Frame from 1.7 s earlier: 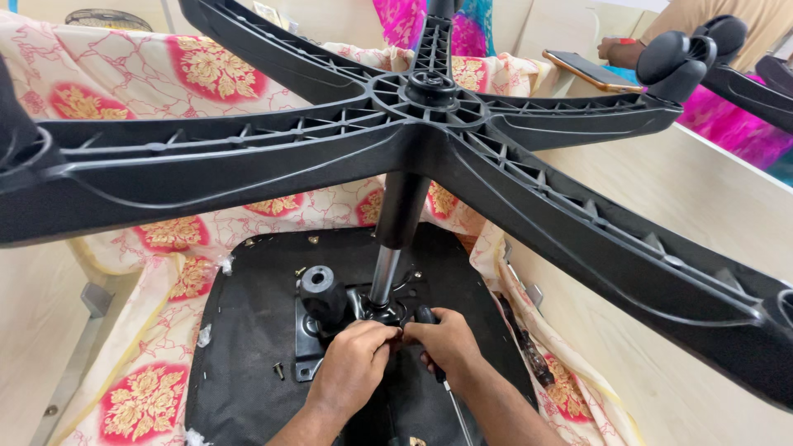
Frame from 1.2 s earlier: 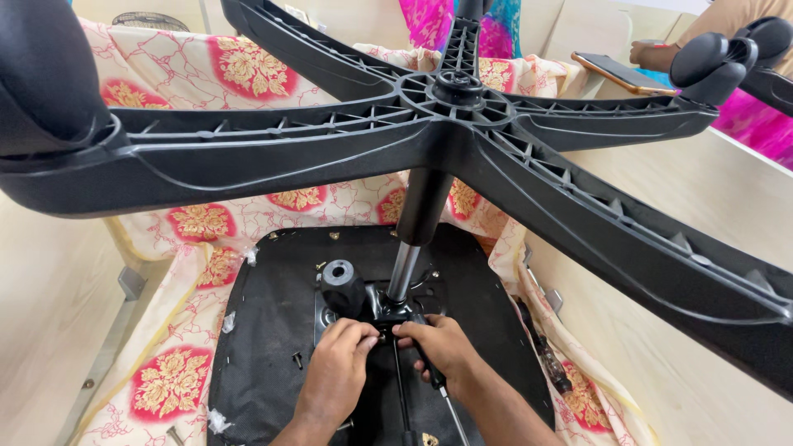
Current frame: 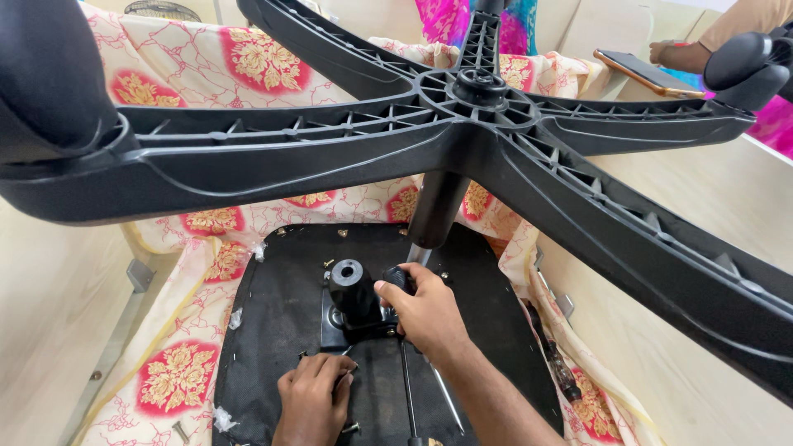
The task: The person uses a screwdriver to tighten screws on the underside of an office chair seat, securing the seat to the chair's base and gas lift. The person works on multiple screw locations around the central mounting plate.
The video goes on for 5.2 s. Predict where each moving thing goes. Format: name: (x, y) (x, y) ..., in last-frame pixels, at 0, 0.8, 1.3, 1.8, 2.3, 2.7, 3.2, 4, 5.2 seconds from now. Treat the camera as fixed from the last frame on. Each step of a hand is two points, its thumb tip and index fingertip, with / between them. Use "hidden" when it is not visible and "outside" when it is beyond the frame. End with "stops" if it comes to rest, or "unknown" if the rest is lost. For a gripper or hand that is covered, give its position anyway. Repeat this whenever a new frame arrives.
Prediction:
black-handled screwdriver: (419, 330) (393, 242) (368, 234) (336, 263) (325, 272) (321, 261) (340, 248) (340, 232) (341, 202)
left hand: (347, 380)/(351, 364) (337, 370)/(328, 361) (333, 365)/(313, 345) (337, 365)/(310, 336) (341, 363)/(313, 328) (342, 363)/(316, 323) (343, 367)/(317, 327) (340, 363)/(317, 330) (335, 282)/(332, 276)
right hand: (378, 284)/(386, 279) (368, 219)/(374, 208) (345, 229)/(352, 210) (314, 258)/(326, 243) (320, 244)/(336, 241) (336, 247)/(335, 218) (348, 189)/(337, 209) (331, 175)/(337, 201) (334, 163)/(340, 185)

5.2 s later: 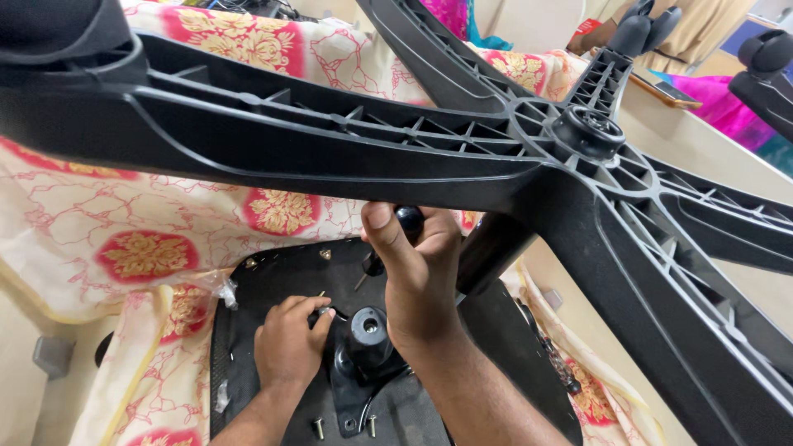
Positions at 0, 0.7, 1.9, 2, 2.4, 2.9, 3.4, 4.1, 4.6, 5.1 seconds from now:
black-handled screwdriver: (378, 256) (357, 280) (352, 281) (350, 283) (345, 284) (346, 284) (340, 287) (342, 276) (339, 283) (337, 281)
right hand: (373, 206)/(367, 225) (356, 248)/(373, 229) (347, 244)/(371, 233) (349, 251)/(368, 240) (342, 249)/(363, 238) (340, 253)/(365, 237) (343, 255)/(347, 226) (325, 254)/(339, 227) (344, 255)/(346, 219) (341, 247)/(335, 213)

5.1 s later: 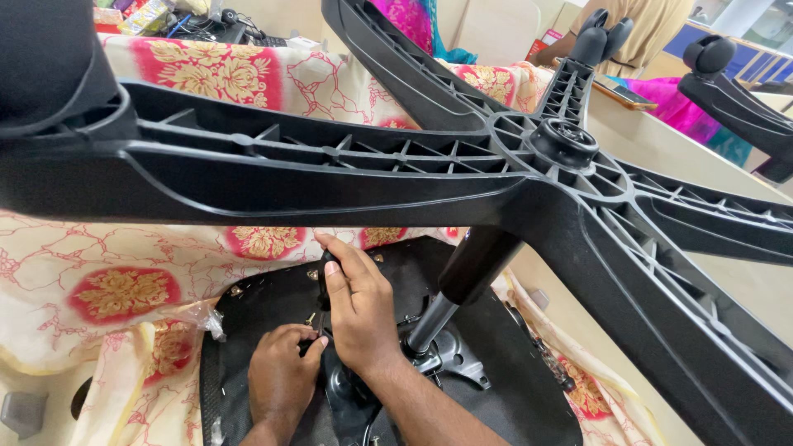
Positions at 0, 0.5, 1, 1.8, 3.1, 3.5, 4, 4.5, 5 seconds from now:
right hand: (327, 260)/(318, 229) (307, 269)/(320, 240) (325, 264)/(323, 234) (325, 267)/(316, 245) (318, 268)/(327, 231) (315, 271)/(317, 247) (313, 271)/(319, 247) (322, 275)/(333, 245) (328, 269)/(333, 233)

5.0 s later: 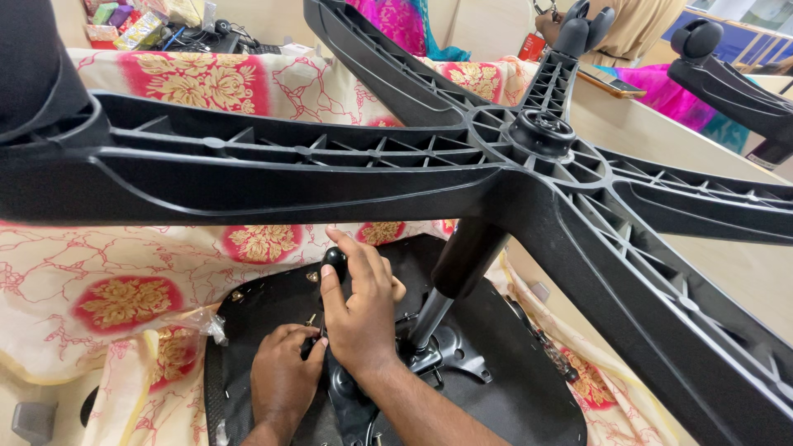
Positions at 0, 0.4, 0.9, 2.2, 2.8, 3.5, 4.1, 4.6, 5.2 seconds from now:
right hand: (325, 271)/(328, 236) (326, 271)/(334, 237) (333, 272)/(326, 246) (326, 276)/(323, 248) (307, 285)/(313, 257) (328, 278)/(325, 246) (310, 282)/(317, 255) (309, 283)/(318, 256) (328, 275)/(324, 242)

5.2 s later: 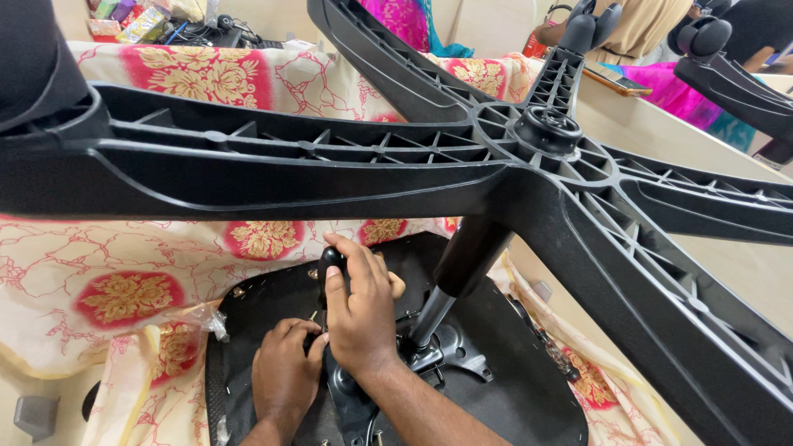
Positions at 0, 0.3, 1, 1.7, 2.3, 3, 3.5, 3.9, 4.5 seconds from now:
right hand: (329, 271)/(326, 238) (316, 278)/(325, 243) (311, 282)/(317, 255) (316, 281)/(320, 249) (316, 279)/(321, 247) (310, 277)/(315, 254) (308, 280)/(323, 248) (312, 281)/(317, 249) (337, 274)/(330, 241)

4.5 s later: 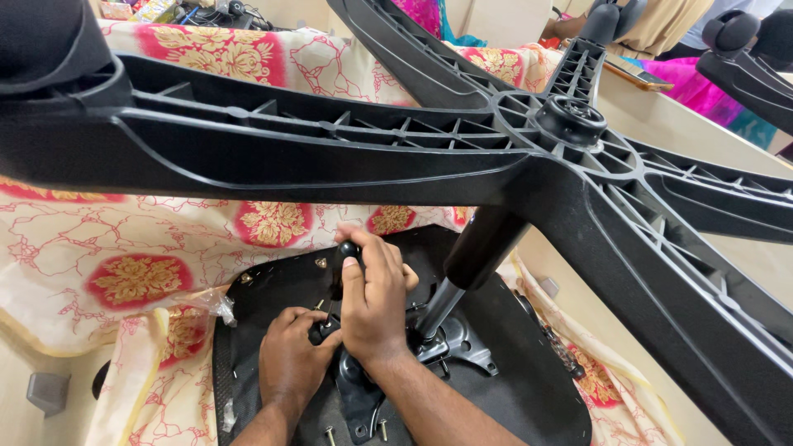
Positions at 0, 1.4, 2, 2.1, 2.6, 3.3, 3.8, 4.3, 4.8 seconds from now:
right hand: (347, 262)/(341, 229) (337, 260)/(330, 239) (323, 260)/(332, 244) (326, 257)/(333, 248) (323, 263)/(333, 250) (333, 264)/(338, 228) (341, 261)/(338, 222) (332, 262)/(336, 233) (332, 261)/(339, 233)

